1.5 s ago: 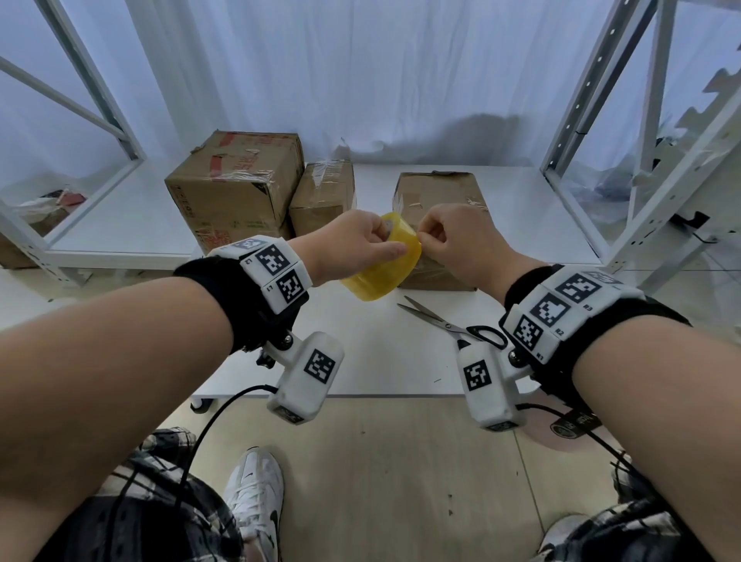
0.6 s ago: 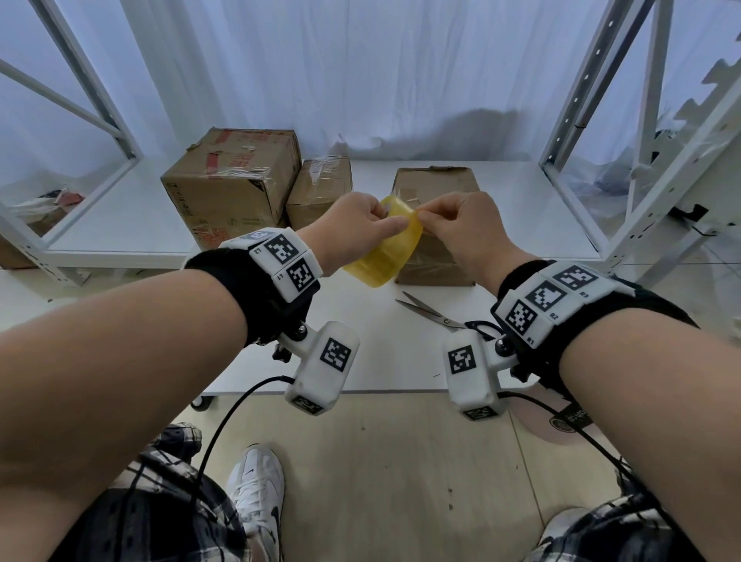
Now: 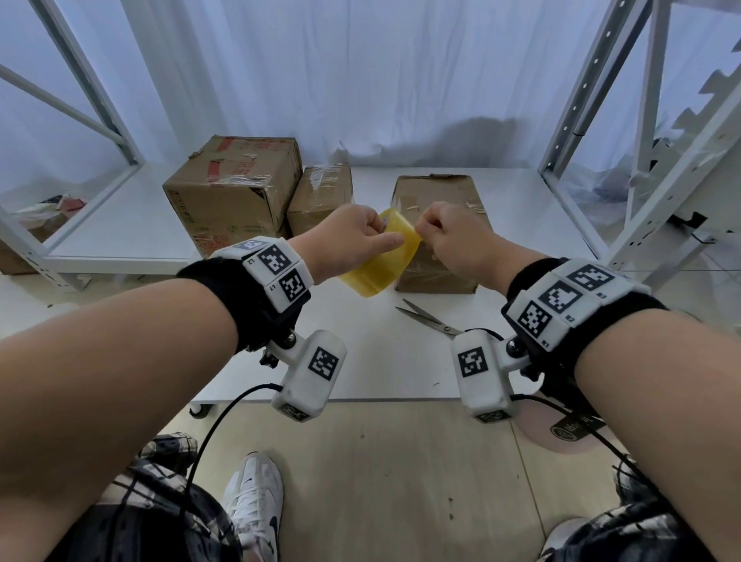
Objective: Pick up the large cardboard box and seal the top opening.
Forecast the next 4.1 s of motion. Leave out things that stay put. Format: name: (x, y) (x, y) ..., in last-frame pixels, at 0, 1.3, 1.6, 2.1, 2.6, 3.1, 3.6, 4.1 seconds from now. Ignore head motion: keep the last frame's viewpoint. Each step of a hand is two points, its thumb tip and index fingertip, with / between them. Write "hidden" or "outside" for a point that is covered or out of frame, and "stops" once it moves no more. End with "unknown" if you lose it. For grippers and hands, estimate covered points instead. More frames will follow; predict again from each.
yellow packing tape roll: (382, 257) (392, 253) (391, 253) (391, 244) (388, 250) (381, 250) (386, 246) (372, 253)
left hand: (404, 235)/(388, 240) (411, 242)/(402, 227) (410, 244)/(401, 230) (409, 238)/(402, 217) (400, 251)/(404, 234) (393, 250)/(394, 235) (398, 242)/(398, 219) (395, 239)/(381, 231)
right hand: (418, 219)/(417, 228) (407, 209)/(426, 181) (396, 230)/(406, 210) (399, 223)/(409, 200) (425, 223)/(418, 231) (420, 224)/(421, 228) (413, 216)/(412, 212) (402, 203)/(402, 211)

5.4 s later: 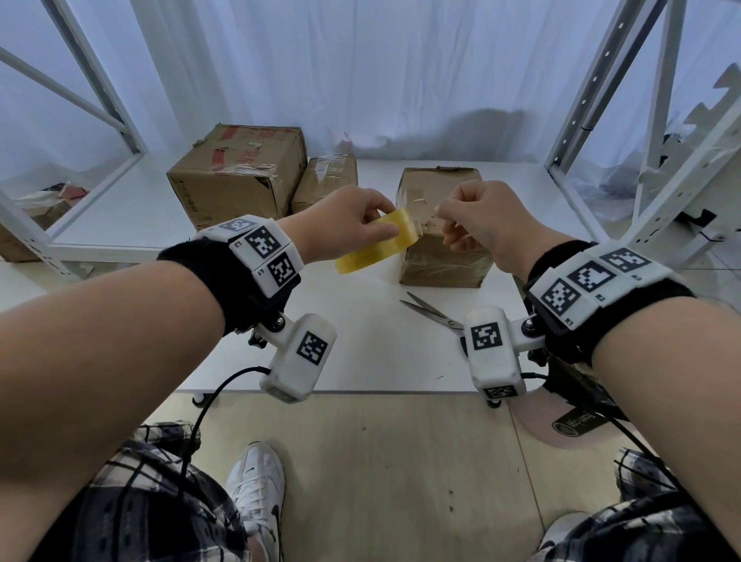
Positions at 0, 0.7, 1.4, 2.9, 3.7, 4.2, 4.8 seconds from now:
yellow packing tape roll: (377, 243) (387, 241) (404, 249) (398, 265) (396, 274) (371, 269) (362, 282)
left hand: (399, 226)/(396, 210) (408, 222)/(405, 208) (416, 243)/(414, 198) (421, 242)/(415, 218) (416, 254)/(421, 234) (397, 238)/(391, 224) (390, 235)/(390, 244)
right hand: (436, 211)/(448, 213) (423, 215)/(427, 216) (442, 174)/(442, 178) (429, 158)/(430, 163) (482, 155)/(483, 156) (471, 144)/(469, 145) (479, 177)/(472, 183)

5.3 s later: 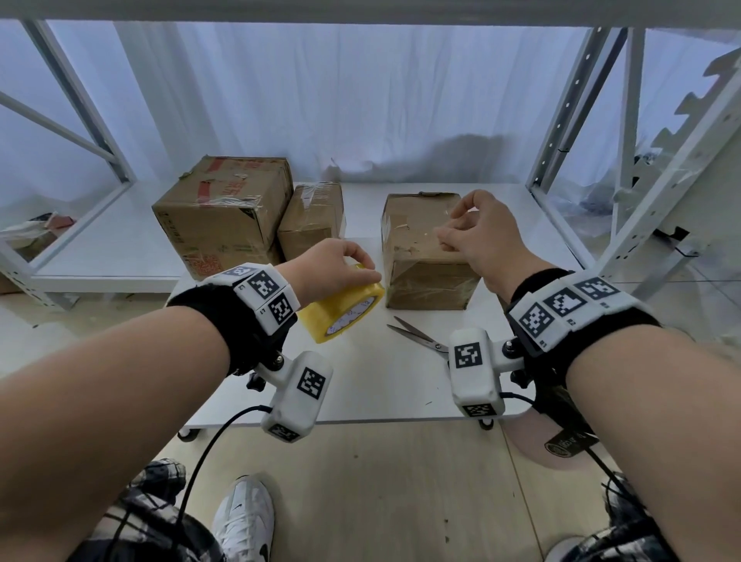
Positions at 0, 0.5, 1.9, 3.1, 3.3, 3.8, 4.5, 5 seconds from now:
yellow packing tape roll: (342, 307) (347, 308) (344, 264) (342, 272) (347, 277) (351, 280) (350, 276) (349, 283)
left hand: (383, 272)/(375, 269) (382, 285)/(377, 268) (388, 237)/(372, 244) (396, 251)/(359, 262) (397, 251)/(364, 258) (389, 251)/(376, 251) (385, 246)/(369, 246) (383, 253)/(367, 253)
right hand: (437, 229)/(453, 216) (430, 200)/(443, 195) (454, 241)/(470, 237) (419, 283)/(420, 242) (426, 281)/(442, 234) (426, 279)/(443, 239) (409, 244)/(442, 235) (401, 239)/(436, 220)

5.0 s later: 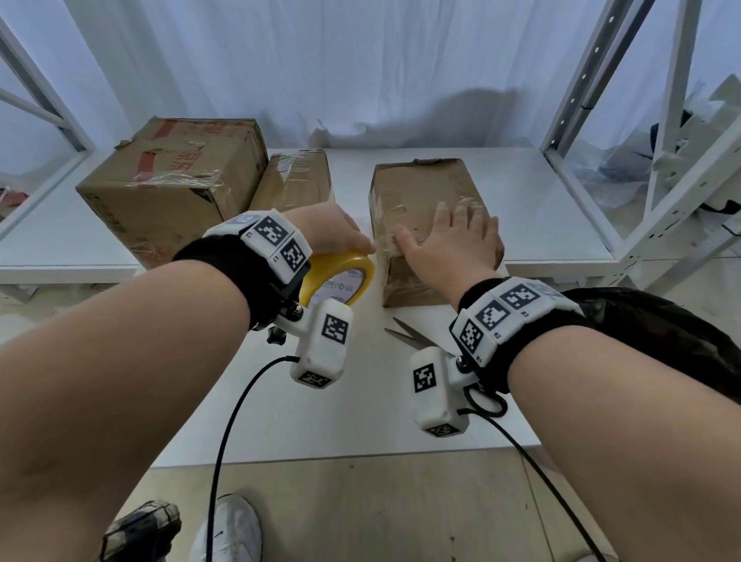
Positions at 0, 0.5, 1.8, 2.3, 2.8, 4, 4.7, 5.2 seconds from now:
yellow packing tape roll: (337, 282) (327, 286) (320, 285) (311, 290) (341, 305) (326, 306) (337, 311) (339, 302)
black-handled scissors: (437, 350) (437, 350) (450, 359) (415, 366) (405, 333) (414, 343) (414, 330) (421, 327)
left hand: (378, 245)/(359, 243) (366, 244)/(364, 245) (354, 233)/(349, 238) (349, 243)/(344, 249) (384, 255)/(381, 257) (351, 252)/(350, 243) (375, 266)/(367, 269) (371, 268)/(369, 263)
right hand: (401, 225)/(444, 199) (394, 233)/(440, 198) (460, 374)/(464, 342) (431, 380)/(431, 364) (413, 343)/(391, 285) (402, 343)/(407, 361) (393, 339)/(410, 349) (398, 343)/(417, 342)

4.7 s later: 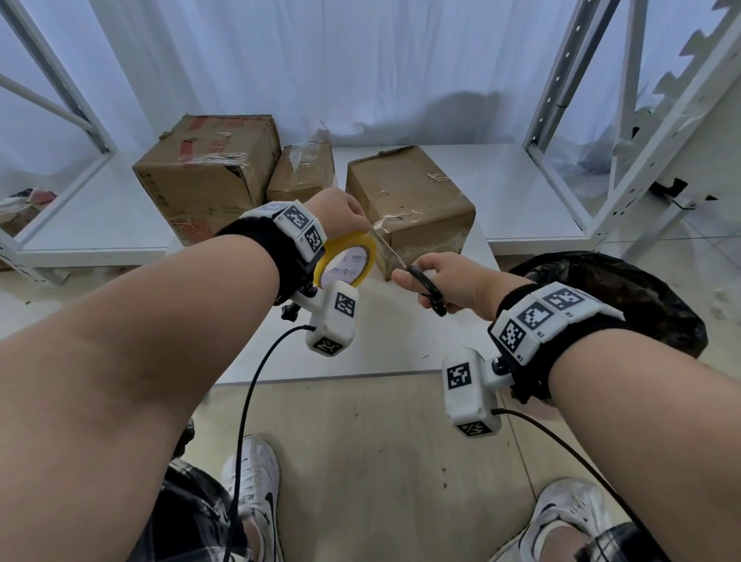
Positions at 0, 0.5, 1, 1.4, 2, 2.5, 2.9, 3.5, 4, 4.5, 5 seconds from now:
yellow packing tape roll: (344, 261) (345, 255) (352, 259) (341, 264) (320, 256) (334, 261) (340, 261) (335, 262) (331, 259) (335, 274) (392, 274)
black-handled scissors: (404, 265) (410, 266) (412, 266) (407, 274) (400, 307) stops
left hand: (374, 223)/(367, 228) (370, 225)/(369, 225) (371, 223)/(364, 224) (363, 232)/(355, 236) (359, 227)/(356, 230) (388, 207)/(351, 234) (390, 223)/(355, 234) (374, 220)/(354, 232) (362, 213)/(361, 217) (366, 222)/(368, 227) (383, 232)/(388, 233)
right hand: (388, 270)/(402, 283) (392, 275)/(407, 280) (394, 278)/(410, 279) (388, 288)/(408, 288) (405, 259)/(403, 252) (396, 207)/(394, 208) (395, 219)/(391, 208) (387, 248)/(383, 238) (372, 233)/(368, 235) (366, 229)/(367, 235) (401, 195)/(400, 201)

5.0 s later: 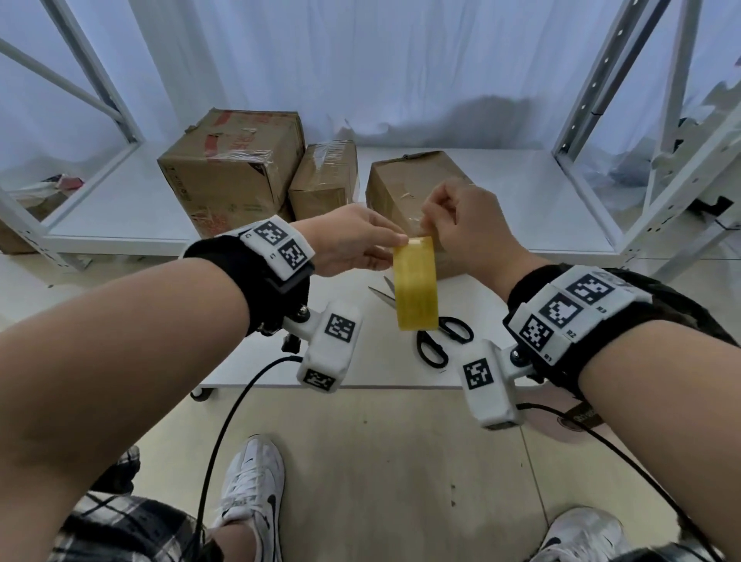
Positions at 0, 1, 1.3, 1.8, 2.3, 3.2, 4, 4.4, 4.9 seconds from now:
yellow packing tape roll: (415, 284) (453, 287) (499, 310) (470, 300) (479, 302) (482, 294) (485, 284) (489, 293) (489, 295)
left hand: (408, 240)/(413, 241) (425, 209)/(418, 217) (390, 174)/(384, 179) (429, 217)/(420, 212) (429, 224)/(416, 214) (430, 204)/(395, 186) (397, 221)/(408, 198) (401, 221)/(414, 189) (423, 201)/(425, 203)
right hand: (429, 202)/(428, 209) (431, 264)/(449, 211) (464, 280)/(461, 239) (432, 266)/(426, 204) (440, 270)/(427, 229) (445, 267)/(429, 226) (463, 308)/(466, 268) (469, 245)/(473, 236) (441, 220)/(447, 197)

